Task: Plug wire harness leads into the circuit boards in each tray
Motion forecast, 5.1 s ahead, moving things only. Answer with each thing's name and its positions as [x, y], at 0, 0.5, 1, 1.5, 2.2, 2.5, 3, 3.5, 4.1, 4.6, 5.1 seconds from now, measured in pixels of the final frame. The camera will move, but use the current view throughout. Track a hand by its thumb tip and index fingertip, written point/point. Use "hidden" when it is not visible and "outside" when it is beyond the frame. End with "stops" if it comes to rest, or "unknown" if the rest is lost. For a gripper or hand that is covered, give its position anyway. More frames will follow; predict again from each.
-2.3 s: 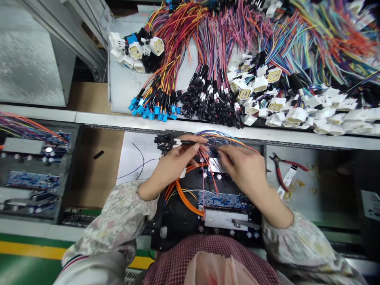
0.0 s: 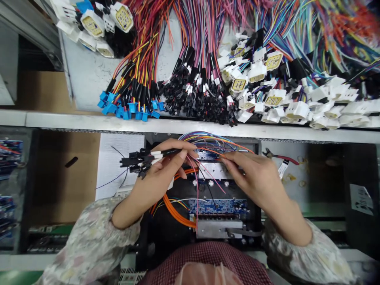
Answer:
wire harness with black connectors: [171, 152] [169, 153] [170, 149] [171, 148] [169, 148] [172, 148] [169, 148] [188, 138] [179, 148] [176, 151] [176, 144]
left hand: [190, 151]/[196, 152] [189, 150]/[196, 151] [189, 150]/[193, 149] [187, 150]/[192, 150] [186, 150]/[191, 149] [187, 152]/[193, 149] [185, 150]/[191, 149] [165, 161]/[193, 145] [184, 172]/[183, 158] [173, 160]/[174, 156] [128, 95]/[128, 93]
right hand: [225, 162]/[220, 161] [225, 165]/[221, 163] [222, 167]/[219, 166] [215, 160]/[213, 158] [220, 173]/[218, 171] [212, 159]/[210, 158] [213, 175]/[216, 167] [248, 162]/[241, 156] [242, 159]/[235, 154] [238, 159]/[233, 155] [263, 188]/[253, 171]

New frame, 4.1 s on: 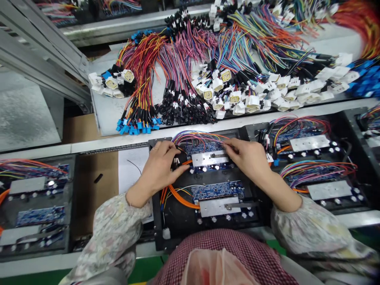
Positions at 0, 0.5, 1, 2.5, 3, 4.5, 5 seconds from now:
wire harness with blue connector: hidden hidden [140, 111] [171, 154] [171, 154] [156, 159] [157, 157]
left hand: [184, 163]/[181, 153] [172, 154]/[173, 151] [137, 119]/[136, 117] [174, 159]/[175, 154] [173, 158]/[174, 151] [171, 154]/[170, 148] [173, 155]/[170, 148]
right hand: [225, 145]/[222, 144] [223, 147]/[221, 145] [236, 158]/[234, 152] [195, 152]/[191, 151] [193, 153]/[190, 153] [238, 148]/[238, 147] [247, 148]/[241, 147]

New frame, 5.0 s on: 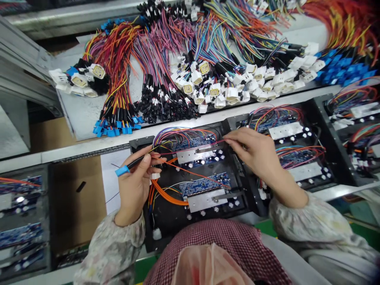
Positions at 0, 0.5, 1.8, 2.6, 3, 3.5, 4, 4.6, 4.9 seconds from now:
wire harness with blue connector: [141, 158] [140, 158] [156, 165] [150, 161] stops
multicolour wire harness with white connectors: hidden hidden hidden hidden hidden [211, 230] [182, 218] [172, 211] [172, 211]
left hand: [153, 156]/[150, 148] [155, 157]/[152, 150] [165, 180]/[165, 159] [168, 177]/[166, 161] [172, 247]/[180, 193] [192, 268]/[188, 211] [193, 223]/[196, 213] [183, 217]/[187, 215] [183, 215]/[188, 212]
right hand: [229, 141]/[223, 142] [219, 143]/[216, 142] [222, 138]/[221, 137] unknown

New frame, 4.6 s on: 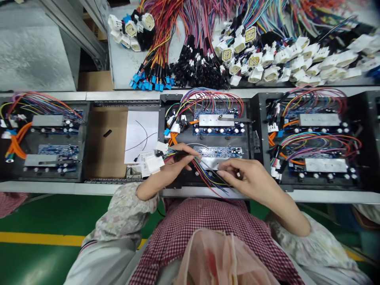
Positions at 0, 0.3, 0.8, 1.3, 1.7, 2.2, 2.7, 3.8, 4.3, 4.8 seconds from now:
multicolour wire harness with white connectors: [185, 155] [185, 156] [182, 150] [185, 151] [186, 149] [187, 148] [185, 145] [185, 147] [186, 146] [185, 144]
left hand: [197, 156]/[200, 157] [197, 156]/[201, 156] [192, 150]/[194, 150] [197, 150]/[200, 148] [195, 149]/[198, 145] [194, 149]/[198, 144] [192, 144]/[193, 142] [196, 145]/[199, 143] [196, 145]/[198, 144] [195, 143]/[197, 137]
right hand: [219, 174]/[219, 177] [218, 174]/[218, 177] [238, 158]/[244, 167] [234, 151]/[231, 151] [233, 147]/[231, 150] [231, 147]/[230, 148] [225, 151]/[222, 152] [205, 163]/[206, 164] [234, 157]/[242, 166] [242, 148]/[242, 148]

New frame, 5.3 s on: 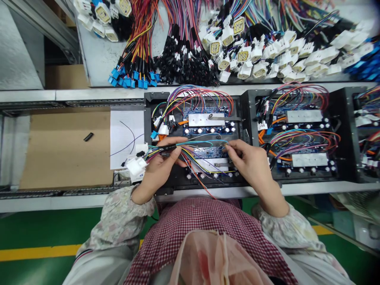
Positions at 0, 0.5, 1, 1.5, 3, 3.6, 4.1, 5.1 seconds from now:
left hand: [184, 148]/[186, 141] [180, 146]/[182, 144] [180, 146]/[184, 144] [180, 146]/[184, 140] [182, 146]/[184, 142] [182, 146]/[183, 133] [183, 146]/[186, 144] [180, 147]/[182, 147]
right hand: [227, 148]/[224, 147] [218, 162]/[218, 163] [210, 152]/[207, 152] [215, 153]/[214, 151] [228, 145]/[228, 144] [226, 147]/[225, 147] [226, 148]/[226, 148] [198, 155]/[198, 151]

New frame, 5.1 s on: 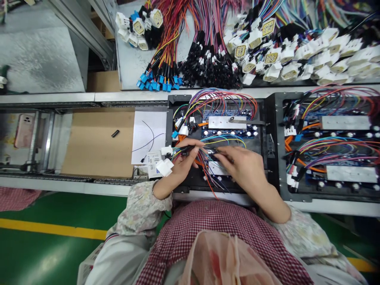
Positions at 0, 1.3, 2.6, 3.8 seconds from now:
right hand: [217, 156]/[216, 153] [214, 155]/[210, 154] [233, 171]/[236, 176] [236, 172]/[241, 176]

